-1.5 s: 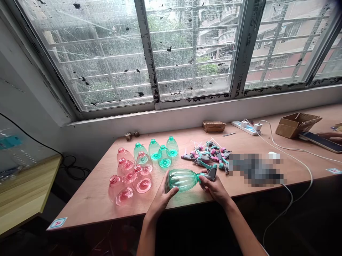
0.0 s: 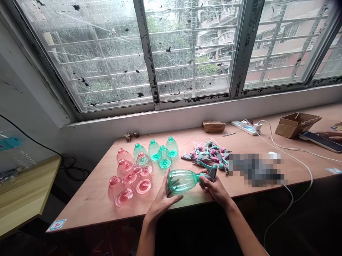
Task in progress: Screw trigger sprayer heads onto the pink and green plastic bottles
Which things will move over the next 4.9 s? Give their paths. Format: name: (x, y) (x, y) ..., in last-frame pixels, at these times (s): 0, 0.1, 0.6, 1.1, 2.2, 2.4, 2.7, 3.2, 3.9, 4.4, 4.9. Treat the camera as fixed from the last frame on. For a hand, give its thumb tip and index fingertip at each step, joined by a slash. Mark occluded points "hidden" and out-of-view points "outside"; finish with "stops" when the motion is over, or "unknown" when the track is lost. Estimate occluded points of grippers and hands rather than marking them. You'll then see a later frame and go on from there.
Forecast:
green translucent plastic bottle: (182, 181) (182, 181) (182, 181) (183, 181) (183, 180) (183, 180) (181, 180) (179, 177) stops
grey and teal trigger sprayer head: (211, 174) (211, 174) (210, 174) (211, 173) (211, 174) (211, 174) (210, 173) (209, 170) (251, 161) (243, 163) (242, 164)
left hand: (182, 195)/(169, 168) (178, 189)/(168, 169) (179, 190)/(168, 168) (180, 192)/(168, 167) (178, 187)/(172, 169) (181, 190)/(171, 168) (181, 189)/(170, 167) (178, 184)/(170, 168) (177, 178)/(169, 167) (178, 180)/(170, 167) (178, 181)/(171, 168)
right hand: (200, 177)/(201, 174) (200, 178)/(200, 175) (200, 178)/(200, 175) (200, 177)/(201, 174) (200, 178)/(200, 175) (200, 177)/(201, 174) (198, 176)/(200, 176) (198, 172)/(197, 172) (244, 159)/(250, 154) (239, 164)/(244, 157) (235, 165)/(244, 157)

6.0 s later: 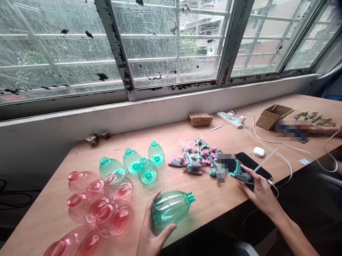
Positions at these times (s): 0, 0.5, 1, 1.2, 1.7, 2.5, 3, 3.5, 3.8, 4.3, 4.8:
green translucent plastic bottle: (171, 208) (171, 207) (172, 207) (171, 207) (161, 203) (159, 204) (164, 206) (164, 206) (167, 208) (168, 203) (169, 203)
grey and teal trigger sprayer head: (243, 176) (262, 157) (275, 166) (280, 170) (221, 175) (219, 176) (205, 184) (199, 190) stops
left hand: (172, 218)/(159, 194) (172, 219)/(158, 194) (171, 221)/(158, 194) (171, 220)/(158, 194) (156, 209)/(146, 193) (151, 210)/(147, 197) (159, 210)/(148, 193) (161, 210)/(149, 193) (164, 212)/(152, 193) (168, 214)/(151, 189) unknown
right hand: (239, 179)/(243, 165) (253, 162)/(262, 152) unknown

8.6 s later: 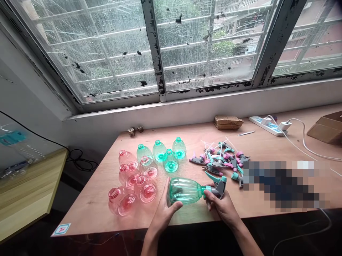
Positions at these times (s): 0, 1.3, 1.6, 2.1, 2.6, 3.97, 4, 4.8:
left hand: (182, 201)/(171, 176) (186, 209)/(172, 177) (184, 204)/(176, 178) (186, 207)/(172, 176) (186, 206)/(171, 176) (185, 205)/(174, 178) (185, 206)/(174, 177) (183, 204)/(173, 177)

